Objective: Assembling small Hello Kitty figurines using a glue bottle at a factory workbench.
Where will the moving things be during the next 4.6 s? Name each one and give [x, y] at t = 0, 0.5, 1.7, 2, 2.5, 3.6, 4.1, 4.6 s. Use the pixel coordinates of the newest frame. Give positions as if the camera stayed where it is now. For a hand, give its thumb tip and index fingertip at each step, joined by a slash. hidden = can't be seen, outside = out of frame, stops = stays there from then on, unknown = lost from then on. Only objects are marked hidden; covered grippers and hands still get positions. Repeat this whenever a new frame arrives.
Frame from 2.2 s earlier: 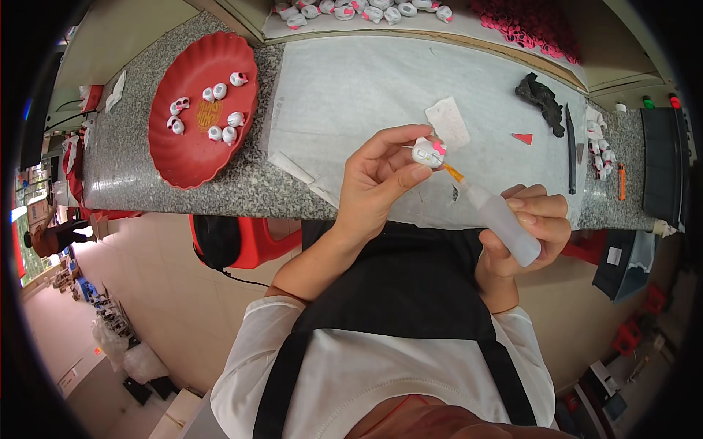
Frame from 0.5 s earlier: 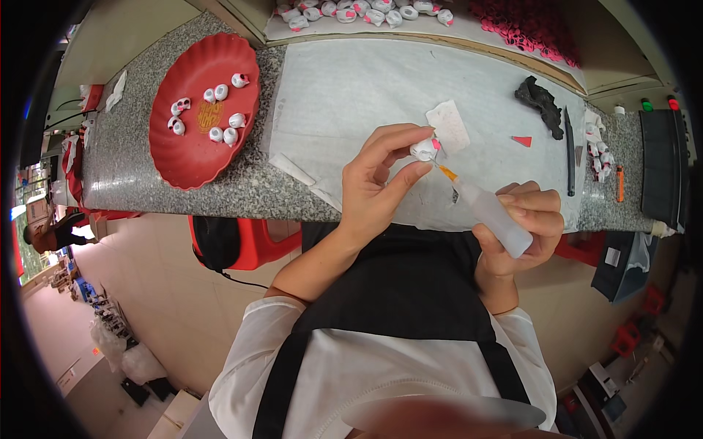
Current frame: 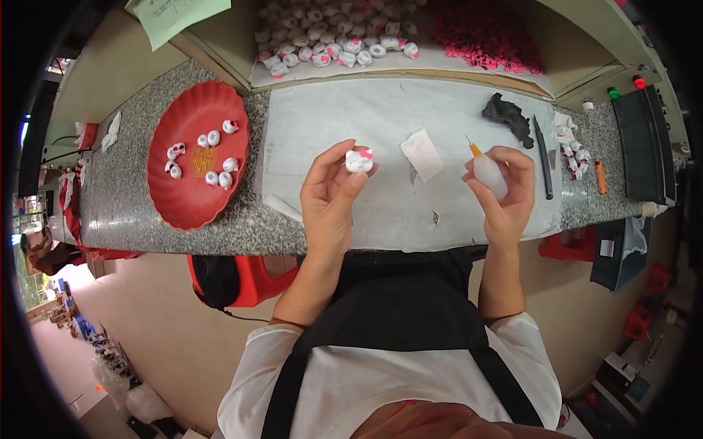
translucent glue bottle with orange nozzle: [488, 173] [453, 41] [456, 192] [454, 190] [442, 202] [447, 203] stops
white Hello Kitty head with pink bow: [359, 160] [352, 169] [401, 183] [402, 187] [403, 193] [410, 204] [410, 204] [411, 196]
left hand: [364, 176]/[351, 143] [355, 185]/[344, 153] [396, 200]/[397, 170] [399, 203]/[402, 175] [397, 208]/[398, 179] [403, 212]/[408, 193] [400, 212]/[406, 194] [404, 210]/[405, 185]
right hand: [477, 179]/[502, 163] [444, 47]/[454, 40] [420, 199]/[425, 193] [420, 194]/[425, 189] [410, 211]/[412, 175] [411, 215]/[415, 191] [410, 216]/[413, 190] [414, 207]/[412, 183]

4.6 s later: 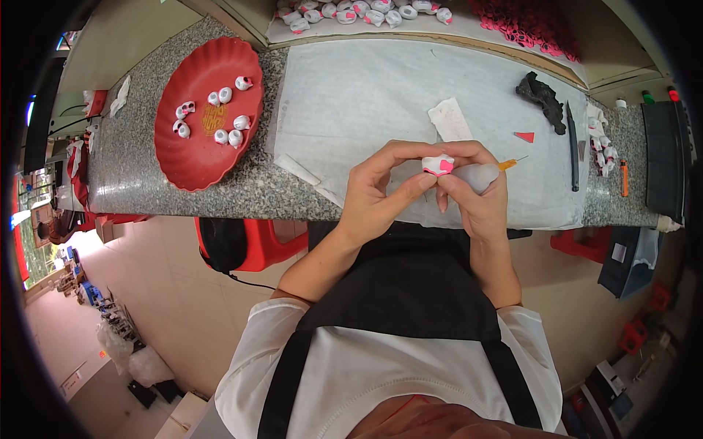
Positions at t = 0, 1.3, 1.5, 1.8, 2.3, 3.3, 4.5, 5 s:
translucent glue bottle with orange nozzle: [477, 176] [478, 171] [478, 166] [472, 146] [459, 180] [472, 183] [492, 160] [522, 160]
white Hello Kitty head with pink bow: [438, 165] [438, 173] [437, 169] [398, 138] [406, 145] [423, 160] [206, 113] [206, 113]
white Hello Kitty head with pink bow: [444, 15] [444, 15] [444, 15] [444, 15] [444, 15] [444, 15] [443, 14] [437, 56]
folded white tissue: [449, 120] [449, 120] [449, 120] [444, 115] [392, 153] hidden [476, 157] [476, 157]
tiny pink sunglasses: hidden hidden [435, 177] [404, 144] [411, 152] [426, 169] hidden hidden
left hand: [429, 178]/[432, 151] [434, 191]/[439, 161] [430, 184]/[435, 159] [404, 154]/[401, 124] [409, 168]/[409, 142] [417, 168]/[421, 143] [431, 19]/[442, 5] [447, 67]/[455, 53]
right hand: [441, 176]/[439, 150] [447, 181]/[442, 156] [450, 178]/[443, 153] [461, 141]/[462, 130] [436, 158]/[434, 150] [438, 177]/[441, 142] [486, 173]/[494, 141] [519, 167]/[525, 137]

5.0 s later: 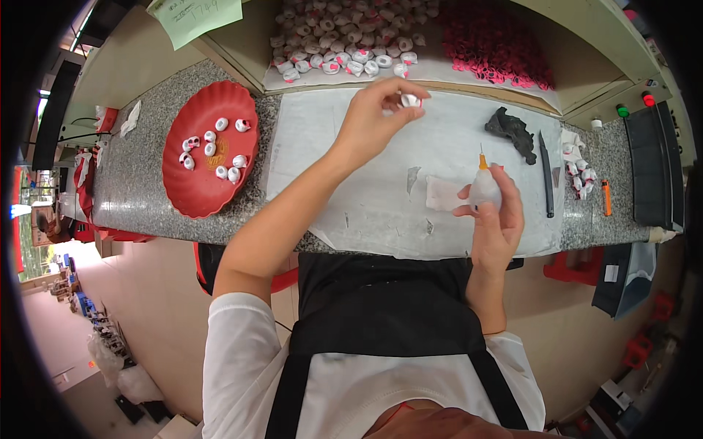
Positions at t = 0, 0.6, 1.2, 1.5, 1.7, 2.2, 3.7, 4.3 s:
translucent glue bottle with orange nozzle: [484, 192] [469, 236] [455, 248] [453, 249] [454, 251] [457, 250] [495, 161] [473, 88]
white Hello Kitty head with pink bow: [410, 101] [388, 184] [389, 189] [389, 192] [387, 191] [392, 194] [351, 170] [353, 169]
left hand: [416, 112]/[424, 98] [384, 201]/[378, 163] unknown
right hand: [481, 199]/[488, 170] [452, 258]/[498, 225] [425, 270]/[478, 243] [424, 272]/[477, 244] [429, 271]/[477, 244] [430, 270]/[481, 247] [482, 163]/[503, 149] [467, 90]/[466, 77]

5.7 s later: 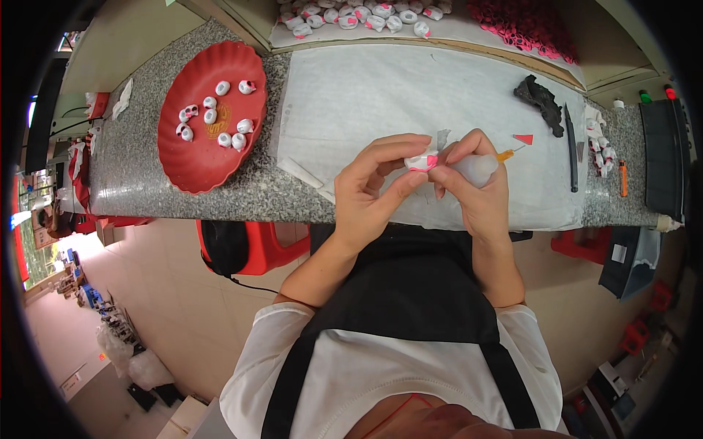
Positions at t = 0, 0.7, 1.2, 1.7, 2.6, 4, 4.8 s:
translucent glue bottle with orange nozzle: [476, 169] [474, 183] [478, 180] [479, 185] [500, 165] [512, 160] [526, 160]
white Hello Kitty head with pink bow: [421, 162] [432, 181] [436, 173] [438, 181] [223, 98] stops
left hand: [422, 178]/[419, 148] [419, 198]/[425, 171] [423, 190]/[430, 159] [428, 199]/[429, 169] [446, 31]/[446, 9] [393, 126]/[413, 108] [408, 135]/[417, 115]
right hand: [438, 171]/[452, 159] [436, 198]/[437, 166] [438, 189]/[437, 156] [440, 197]/[435, 166] [476, 156]/[479, 136] [509, 175]/[520, 134] [537, 170]/[535, 147]

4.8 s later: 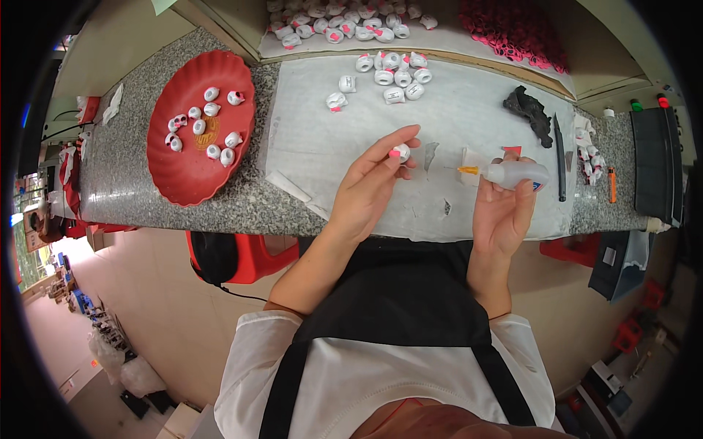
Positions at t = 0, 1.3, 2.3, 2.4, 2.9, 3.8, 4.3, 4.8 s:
translucent glue bottle with orange nozzle: [514, 173] [489, 227] [488, 229] [487, 230] [483, 232] [541, 190] [474, 28] [483, 72]
white Hello Kitty head with pink bow: [400, 154] [409, 168] [414, 170] [414, 171] [417, 175] [332, 178] [333, 124] [327, 92]
left hand: [396, 150]/[406, 129] [410, 186]/[402, 149] [414, 188]/[410, 150] [415, 188]/[410, 151] [416, 194]/[414, 158] [342, 203]/[327, 156] [339, 148]/[327, 105] [333, 112]/[325, 75]
right hand: [525, 184]/[524, 160] [461, 253]/[512, 218] [457, 252]/[511, 225] [457, 253]/[511, 225] [448, 252]/[504, 225] [526, 192]/[543, 179] [470, 35]/[477, 26] [478, 72]/[478, 57]

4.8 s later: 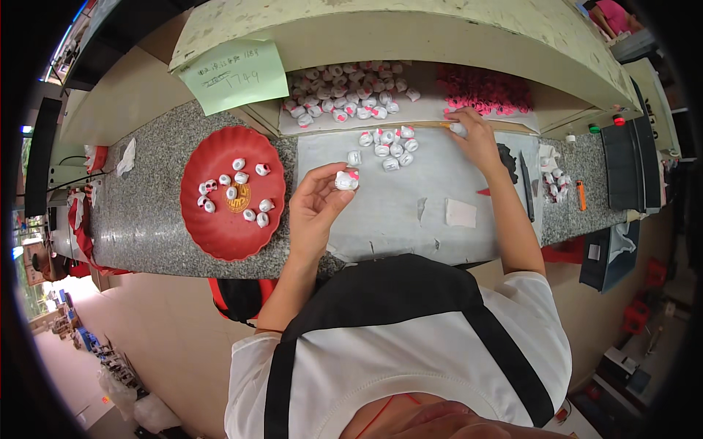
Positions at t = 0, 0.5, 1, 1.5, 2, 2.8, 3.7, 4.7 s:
translucent glue bottle with orange nozzle: [458, 128] [496, 158] [487, 191] [478, 187] [476, 197] [477, 197] [468, 216] [510, 197]
white Hello Kitty head with pink bow: [347, 179] [418, 166] [432, 175] [432, 182] [440, 197] [438, 192] [417, 179] [434, 185]
folded white tissue: [460, 213] [460, 213] [460, 213] [460, 213] hidden hidden [455, 212] [478, 176]
tiny pink sunglasses: [447, 112] [471, 144] [441, 192] [434, 189] hidden hidden [424, 186] [439, 193]
left hand: [353, 194]/[344, 165] [419, 182]/[413, 150] [430, 191]/[432, 162] [431, 197]/[431, 169] [431, 211]/[434, 185] [432, 207]/[433, 181] [414, 190]/[411, 169] [432, 197]/[428, 176]
right hand: [454, 129]/[454, 117] [472, 153]/[472, 148] [453, 194]/[457, 185] [444, 192]/[457, 179] [441, 210]/[440, 184] [442, 206]/[438, 180] [464, 216]/[465, 205] [480, 185]/[489, 170]

